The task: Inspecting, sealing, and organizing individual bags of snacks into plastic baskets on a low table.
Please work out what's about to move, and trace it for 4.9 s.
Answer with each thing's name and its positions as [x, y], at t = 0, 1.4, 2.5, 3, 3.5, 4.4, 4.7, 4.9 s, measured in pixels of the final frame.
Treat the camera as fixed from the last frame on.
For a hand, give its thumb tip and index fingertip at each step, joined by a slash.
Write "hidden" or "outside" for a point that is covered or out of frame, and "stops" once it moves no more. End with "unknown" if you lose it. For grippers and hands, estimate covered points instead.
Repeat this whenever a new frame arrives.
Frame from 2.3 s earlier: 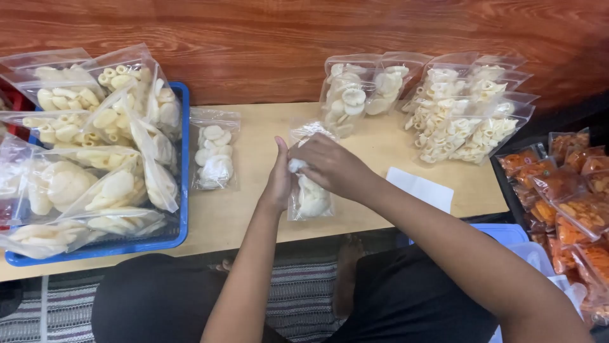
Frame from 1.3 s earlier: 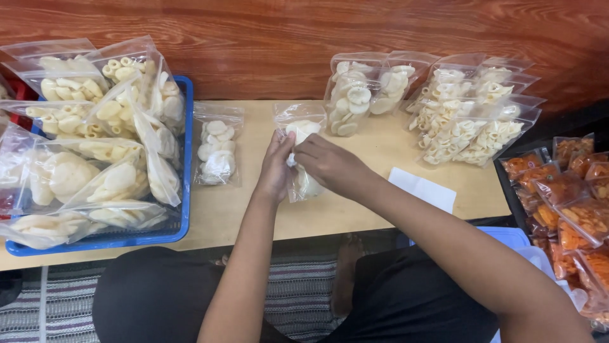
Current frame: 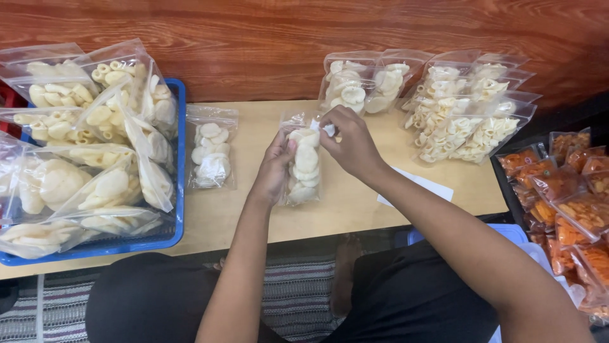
clear zip bag of white round crackers: [303, 160] [282, 145] [274, 143] [286, 148] [292, 149] [299, 156] [306, 158] [317, 146]
small crumpled white tissue: [324, 129] [312, 150] [303, 171] [312, 145] [313, 140] [324, 153] [334, 141] [344, 130]
left hand: [295, 141]/[300, 126] [261, 132]/[262, 119] [251, 131]/[248, 118] [266, 130]/[270, 118] [270, 132]/[275, 119] [280, 138]/[284, 126] [293, 137]/[298, 129] [333, 166]/[308, 129]
right hand: [324, 132]/[322, 128] [310, 155]/[309, 152] [302, 169]/[300, 168] [307, 148]/[307, 148] [309, 147]/[309, 144] [311, 126]/[311, 144] [307, 134]/[323, 149] [317, 124]/[332, 141]

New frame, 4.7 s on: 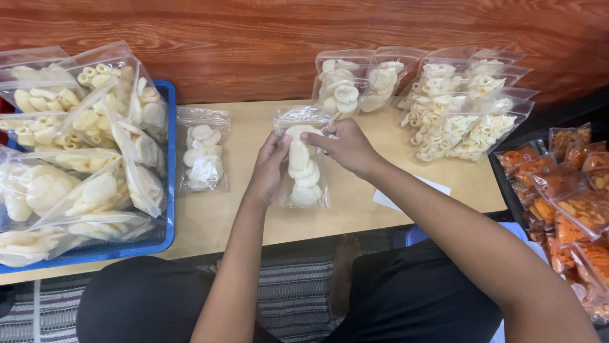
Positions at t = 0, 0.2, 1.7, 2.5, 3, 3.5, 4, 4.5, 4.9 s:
clear zip bag of white round crackers: [303, 158] [313, 145] [385, 108] [388, 104] [387, 107] [396, 98] stops
clear zip bag of white round crackers: [203, 152] [203, 152] [203, 152] [203, 152] [203, 152] [203, 152] [203, 152] [222, 146] [237, 138]
small crumpled white tissue: [329, 140] [339, 129] hidden hidden hidden hidden hidden hidden hidden
left hand: [288, 137]/[293, 129] [328, 165]/[303, 128] [370, 154]/[354, 137] [381, 153]/[368, 134] [382, 152]/[376, 141] [355, 159]/[351, 154] [236, 160]/[212, 134] [246, 163]/[205, 134] [256, 162]/[208, 121]
right hand: [301, 134]/[318, 148] [311, 123]/[327, 140] [411, 88]/[409, 89] [407, 83]/[409, 74] [403, 91]/[417, 67] [342, 97]/[350, 93] [258, 139]/[252, 135] [230, 118]/[248, 105] [240, 110]/[246, 105]

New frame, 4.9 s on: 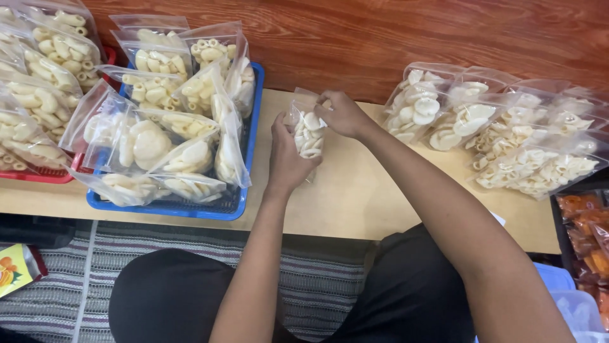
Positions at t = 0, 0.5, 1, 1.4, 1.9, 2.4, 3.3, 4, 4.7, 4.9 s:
clear zip bag of white round crackers: [307, 132] [364, 161] [387, 166] [390, 163] [384, 175] [380, 180] [380, 177] [383, 176] [387, 167] [389, 158]
small crumpled white tissue: hidden [397, 128] [425, 134] [403, 135] [392, 144] [386, 142] [396, 145] [417, 140] [414, 138] [405, 128]
left hand: [320, 159]/[284, 112] [380, 162]/[372, 124] [399, 166]/[393, 136] [399, 174]/[395, 137] [390, 183]/[392, 151] [384, 187]/[390, 158] [384, 183]/[396, 156] [382, 187]/[398, 158] [375, 163]/[379, 133] [382, 140]/[384, 124]
right hand: [314, 108]/[317, 105] [381, 125]/[379, 112] [422, 143]/[427, 130] [404, 141]/[405, 128] [394, 149]/[396, 142] [388, 148]/[390, 140] [397, 152]/[401, 145] [412, 148]/[417, 143] [413, 147]/[414, 139] [411, 142]/[404, 133]

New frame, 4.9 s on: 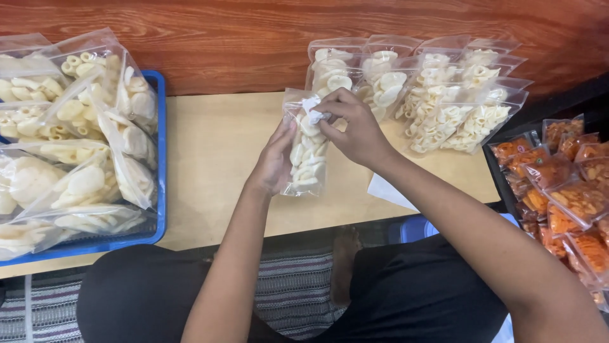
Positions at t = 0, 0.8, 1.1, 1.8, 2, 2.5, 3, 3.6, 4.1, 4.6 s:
clear zip bag of white round crackers: [305, 144] [299, 137] [299, 134] [302, 148] [298, 143] [293, 139] [275, 131] stops
small crumpled white tissue: [313, 109] [285, 185] [284, 182] [305, 119] [314, 110] [304, 125] [307, 159] [312, 168] [319, 130] [312, 147]
left hand: [294, 125]/[298, 108] [275, 112]/[282, 108] [271, 116]/[280, 112] [302, 141]/[298, 118] [298, 130]/[295, 117] [285, 121]/[283, 112] [263, 113]/[264, 103] [264, 114]/[265, 106] [266, 114]/[267, 105] [260, 116]/[263, 106]
right hand: [323, 122]/[313, 115] [295, 180]/[288, 177] [294, 174]/[291, 175] [313, 127]/[306, 116] [317, 119]/[311, 108] [312, 132]/[307, 124] [314, 162]/[309, 156] [317, 170]/[311, 166] [324, 138]/[323, 128] [320, 148]/[316, 144]

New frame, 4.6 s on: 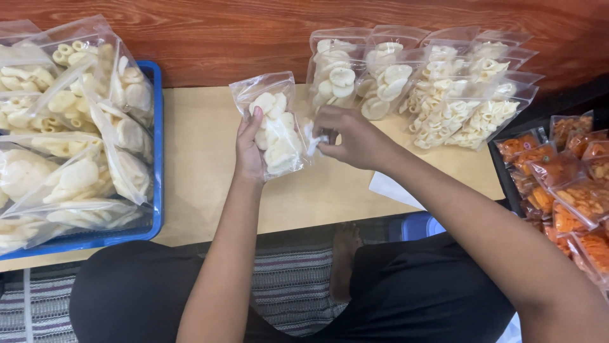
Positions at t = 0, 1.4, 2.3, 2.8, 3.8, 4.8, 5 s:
clear zip bag of white round crackers: [272, 127] [302, 147] [303, 152] [308, 148] [298, 139] [307, 152] [312, 156]
small crumpled white tissue: [313, 142] [327, 114] [328, 116] [334, 99] [320, 98] [330, 113] [310, 117]
left hand: [260, 110]/[264, 100] [309, 141]/[304, 110] [307, 145]/[308, 117] [301, 136]/[299, 112] [294, 149]/[291, 94] [296, 156]/[322, 109] [299, 162]/[316, 134]
right hand: [321, 144]/[316, 139] [330, 118]/[328, 112] [328, 118]/[333, 112] [335, 104]/[336, 96] [322, 110]/[321, 96] [333, 115]/[338, 110] [316, 120]/[318, 114]

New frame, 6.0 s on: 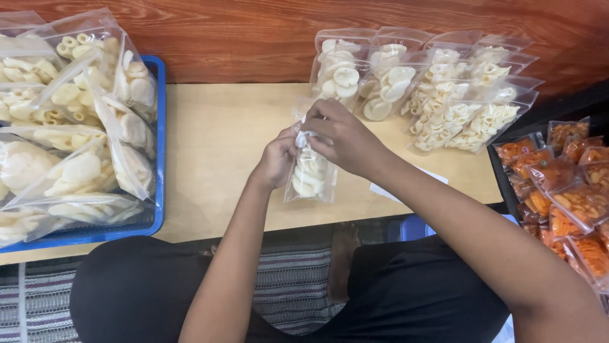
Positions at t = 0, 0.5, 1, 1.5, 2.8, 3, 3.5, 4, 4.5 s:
clear zip bag of white round crackers: [310, 159] [307, 147] [311, 146] [293, 131] [288, 132] [282, 129] [270, 122] [267, 118] [264, 116]
small crumpled white tissue: [304, 139] [299, 150] [297, 151] hidden [313, 143] [314, 154] [316, 167] [319, 180] [319, 183]
left hand: [296, 154]/[313, 123] [291, 147]/[307, 113] [289, 150]/[304, 122] [279, 138]/[286, 106] [274, 132]/[281, 102] [270, 131]/[274, 100] [255, 130]/[250, 97] [258, 133]/[242, 96] [254, 133]/[237, 95]
right hand: [309, 136]/[305, 133] [308, 156]/[306, 154] [305, 157]/[298, 153] [301, 184]/[297, 184] [312, 145]/[307, 143] [309, 155]/[308, 154] [318, 143]/[323, 154] [295, 153]/[305, 165] [293, 160]/[297, 164]

